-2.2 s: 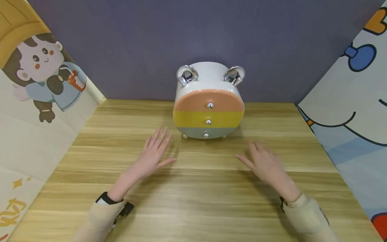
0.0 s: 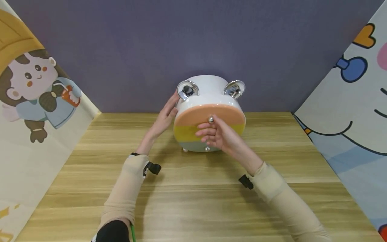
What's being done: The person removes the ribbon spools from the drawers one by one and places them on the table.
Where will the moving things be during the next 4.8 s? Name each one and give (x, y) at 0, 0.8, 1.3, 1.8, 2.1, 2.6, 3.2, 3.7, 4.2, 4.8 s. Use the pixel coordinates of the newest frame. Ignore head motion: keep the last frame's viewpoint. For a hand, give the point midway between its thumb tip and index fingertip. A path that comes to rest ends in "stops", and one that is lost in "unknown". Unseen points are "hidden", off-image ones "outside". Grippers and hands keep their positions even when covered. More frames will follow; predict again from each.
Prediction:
peach-orange drawer with silver knob: (210, 116) (210, 116) (211, 119) (212, 127) (213, 130) (214, 137) (215, 141) (216, 144) stops
right hand: (207, 121) (211, 116) (212, 121) (213, 130) (215, 135) (219, 144) (220, 153) (222, 159) (222, 161) (230, 177)

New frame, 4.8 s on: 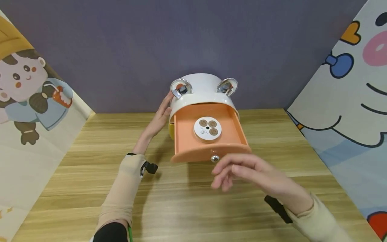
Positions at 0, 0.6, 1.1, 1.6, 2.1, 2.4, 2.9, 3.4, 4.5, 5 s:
beige ribbon spool with three holes: (207, 129) (207, 129) (207, 129) (207, 129) (206, 122) (214, 116) (247, 112) (266, 124) (256, 156) (253, 162)
right hand: (224, 172) (210, 127) (210, 131) (209, 131) (209, 125) (217, 118) (247, 116) (269, 127) (257, 158) (254, 163)

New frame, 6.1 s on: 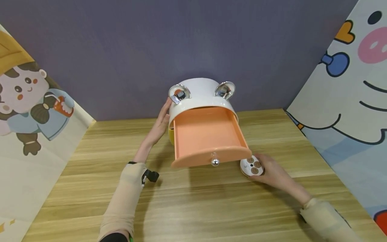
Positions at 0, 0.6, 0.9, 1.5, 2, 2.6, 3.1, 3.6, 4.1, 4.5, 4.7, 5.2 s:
peach-orange drawer with silver knob: (210, 145) (210, 145) (210, 145) (210, 145) (210, 145) (210, 145) (210, 145) (210, 145) (210, 144) (209, 143) (207, 141) (206, 137)
right hand: (254, 167) (253, 168) (253, 170) (252, 170) (240, 180) (219, 176) (213, 171) (213, 171) (212, 168) (210, 165) (208, 161) (206, 151)

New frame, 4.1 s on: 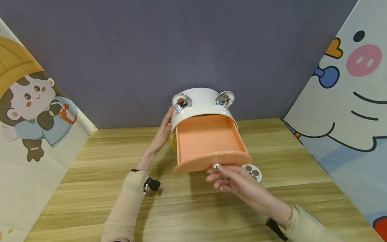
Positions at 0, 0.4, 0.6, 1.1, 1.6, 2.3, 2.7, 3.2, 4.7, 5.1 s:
peach-orange drawer with silver knob: (212, 150) (211, 148) (209, 147) (208, 143) (207, 135) (206, 129) (205, 126) stops
right hand: (215, 172) (213, 169) (211, 165) (209, 155) (208, 144) (206, 137) (204, 133) (204, 133) (203, 146) (203, 148)

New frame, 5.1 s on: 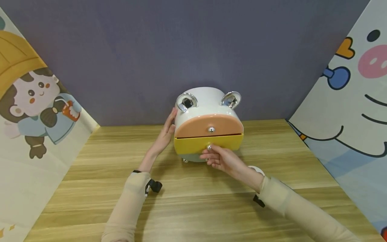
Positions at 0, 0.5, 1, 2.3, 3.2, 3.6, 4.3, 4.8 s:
yellow drawer with silver knob: (209, 145) (210, 147) (211, 150) (212, 158) (212, 162) (213, 164) (214, 168) (214, 169)
right hand: (207, 149) (208, 152) (209, 156) (212, 169) (213, 176) (213, 179) (215, 185) (213, 197)

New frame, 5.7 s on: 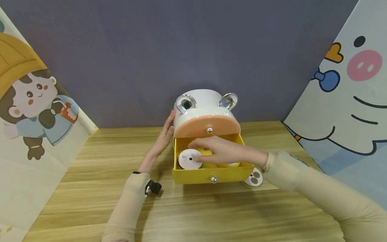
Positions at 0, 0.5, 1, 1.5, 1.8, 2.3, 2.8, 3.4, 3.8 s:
green ribbon spool with white sides: (190, 159) (190, 158) (190, 158) (192, 158) (193, 156) (196, 151) (211, 148) (246, 146) (275, 145)
right hand: (194, 156) (193, 160) (193, 161) (195, 160) (197, 158) (201, 152) (216, 149) (249, 148) (276, 149)

